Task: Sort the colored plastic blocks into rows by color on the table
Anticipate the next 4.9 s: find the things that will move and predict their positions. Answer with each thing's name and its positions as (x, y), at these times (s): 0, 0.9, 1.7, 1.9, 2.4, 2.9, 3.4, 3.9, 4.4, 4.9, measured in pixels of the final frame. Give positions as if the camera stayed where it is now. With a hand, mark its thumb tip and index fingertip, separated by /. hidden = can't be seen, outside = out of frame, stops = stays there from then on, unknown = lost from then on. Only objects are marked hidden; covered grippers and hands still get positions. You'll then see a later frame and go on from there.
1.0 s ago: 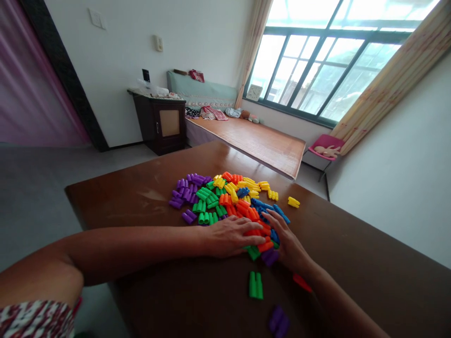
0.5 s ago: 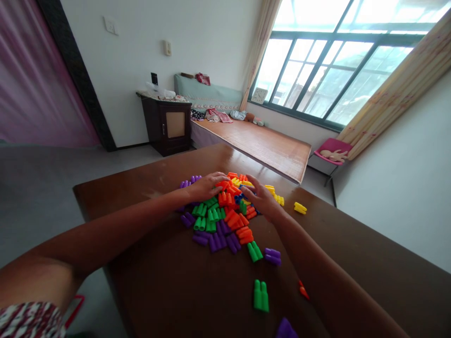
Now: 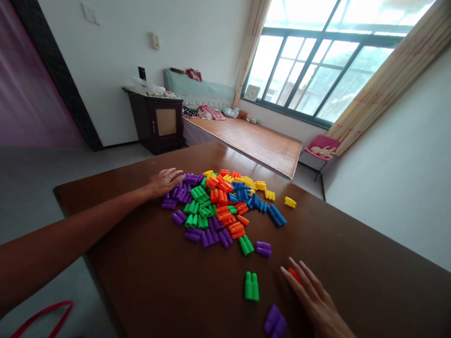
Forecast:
pile of colored plastic blocks: (222, 207) (226, 210) (224, 208) (227, 204) (227, 210) (237, 233) (249, 245) (249, 255) (258, 260) (279, 264)
left hand: (184, 178)/(184, 173) (205, 185)/(205, 174) (214, 187)/(218, 182) (219, 178)/(223, 177) (236, 162)/(234, 168) (259, 186)/(259, 189) (283, 179)/(280, 184) (300, 204)/(297, 211) (187, 330)/(221, 264) (259, 295)/(273, 255)
right hand: (289, 333)/(284, 269) (269, 193)/(265, 191) (222, 290)/(208, 269) (235, 256)/(226, 243) (292, 211)/(284, 206) (301, 210)/(291, 204) (313, 209)/(302, 204) (304, 209)/(291, 204) (301, 212)/(289, 207) (308, 210)/(295, 205)

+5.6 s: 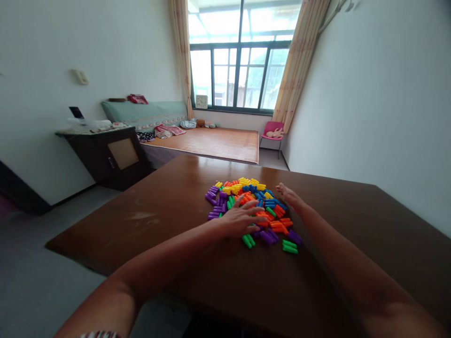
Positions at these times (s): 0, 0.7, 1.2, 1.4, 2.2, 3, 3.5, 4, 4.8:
pile of colored plastic blocks: (250, 208) (247, 211) (241, 212) stops
left hand: (260, 229)/(268, 221) (215, 189)/(219, 189) (216, 189)/(219, 189) (216, 190)/(220, 190) (216, 189)/(219, 190) (216, 190)/(218, 190) (218, 190)/(219, 190) (218, 189)/(221, 193) (218, 191)/(220, 194)
right hand: (279, 182)/(274, 188) (287, 199)/(280, 197) (283, 202)/(278, 202) (282, 202)/(279, 200) (296, 188)/(301, 188) (306, 183)/(311, 182) (263, 206)/(266, 200) (278, 231)/(287, 229) (237, 197)/(239, 193)

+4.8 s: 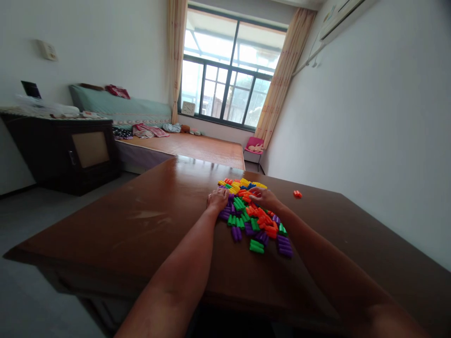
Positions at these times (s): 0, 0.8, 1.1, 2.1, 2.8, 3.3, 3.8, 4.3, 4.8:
orange plastic block: (254, 194) (310, 207) (310, 199) (299, 194) stops
orange plastic block: hidden hidden hidden hidden hidden (262, 202) (275, 197) (273, 197) (264, 187)
blue plastic block: hidden hidden hidden hidden hidden hidden (277, 201) (274, 203) (257, 191)
left hand: (228, 191)/(228, 195) (224, 182)/(221, 189) (216, 184)/(216, 186) (217, 184)/(216, 186) (218, 185)/(217, 186) (218, 185)/(217, 187) (219, 185)/(218, 187) (218, 185)/(218, 187) (259, 195)/(259, 191)
right hand: (249, 197)/(249, 193) (308, 208)/(310, 206) (310, 200)/(312, 200) (292, 194)/(289, 190) (292, 195)/(289, 191) (266, 201)/(263, 200) (279, 196)/(277, 195) (273, 197)/(273, 195) (267, 189)/(265, 188)

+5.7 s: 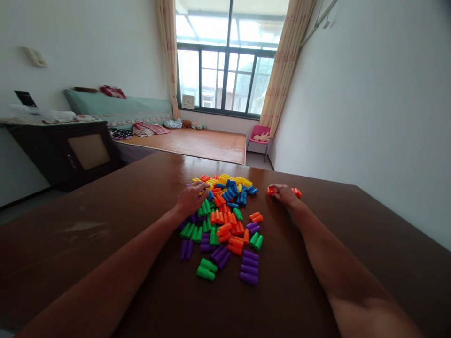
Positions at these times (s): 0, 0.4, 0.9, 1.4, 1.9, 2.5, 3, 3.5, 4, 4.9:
orange plastic block: hidden hidden hidden (253, 179) (308, 195) stops
orange plastic block: hidden hidden hidden hidden hidden hidden hidden (224, 213) (274, 178) (278, 187)
left hand: (210, 190)/(212, 188) (214, 193)/(220, 192) (221, 208)/(226, 200) (224, 203)/(229, 186) (219, 198)/(223, 188) (218, 198)/(223, 190) (212, 193)/(217, 189) (213, 229)/(220, 219) (214, 221)/(220, 212) (214, 219)/(220, 210)
right hand: (273, 194)/(269, 189) (268, 188)/(266, 185) (236, 198)/(234, 198) (254, 185)/(258, 180) (310, 194)/(311, 196) (292, 189)/(289, 182) (277, 186)/(274, 183) (235, 224)/(230, 216) (271, 186)/(274, 179) (283, 189)/(281, 184)

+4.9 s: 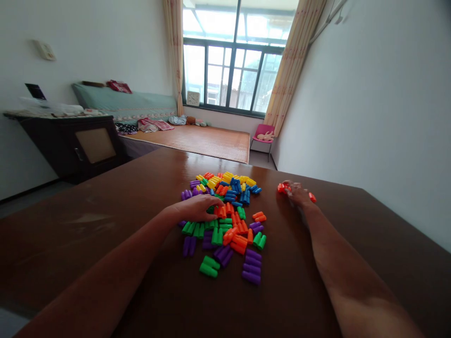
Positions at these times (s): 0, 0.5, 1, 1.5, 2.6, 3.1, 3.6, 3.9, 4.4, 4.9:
orange plastic block: (220, 210) (227, 198) (279, 173) (291, 188) stops
orange plastic block: hidden hidden hidden hidden (230, 205) (306, 180) (301, 190) stops
orange plastic block: hidden hidden hidden hidden (239, 244) (239, 244) (239, 244) (240, 243) (234, 234) (230, 232)
left hand: (216, 217)/(223, 209) (223, 206)/(230, 193) (227, 203)/(231, 187) (226, 204)/(230, 193) (227, 212)/(243, 192) (226, 203)/(236, 192) (230, 209)/(237, 207) (238, 249)/(245, 238) (227, 235)/(234, 232) (222, 209)/(223, 208)
right hand: (286, 189)/(284, 184) (241, 198)/(237, 189) (279, 179)/(278, 171) (292, 190)/(292, 184) unknown

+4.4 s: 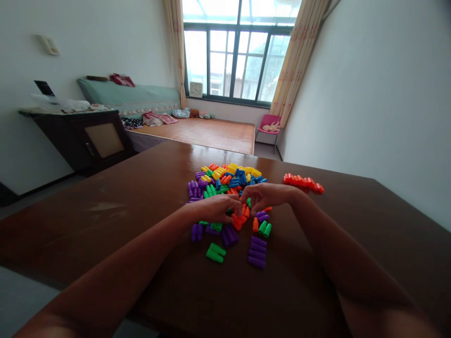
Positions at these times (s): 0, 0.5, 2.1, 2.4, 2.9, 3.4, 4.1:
orange plastic block: (239, 222) (236, 220) (318, 184) stops
orange plastic block: hidden hidden (225, 180) (225, 180) (221, 177) (282, 172) (291, 186)
left hand: (233, 223)/(239, 220) (227, 198)/(229, 197) (217, 186)/(221, 181) (215, 187)/(215, 186) (220, 177)/(221, 173) (221, 174)/(221, 171) (210, 172)/(211, 170)
right hand: (253, 216)/(244, 206) (242, 233)/(232, 220) (324, 174)/(322, 166) (235, 178)/(229, 174) (222, 175)/(220, 170) (278, 178)/(279, 170) (291, 188)/(293, 184)

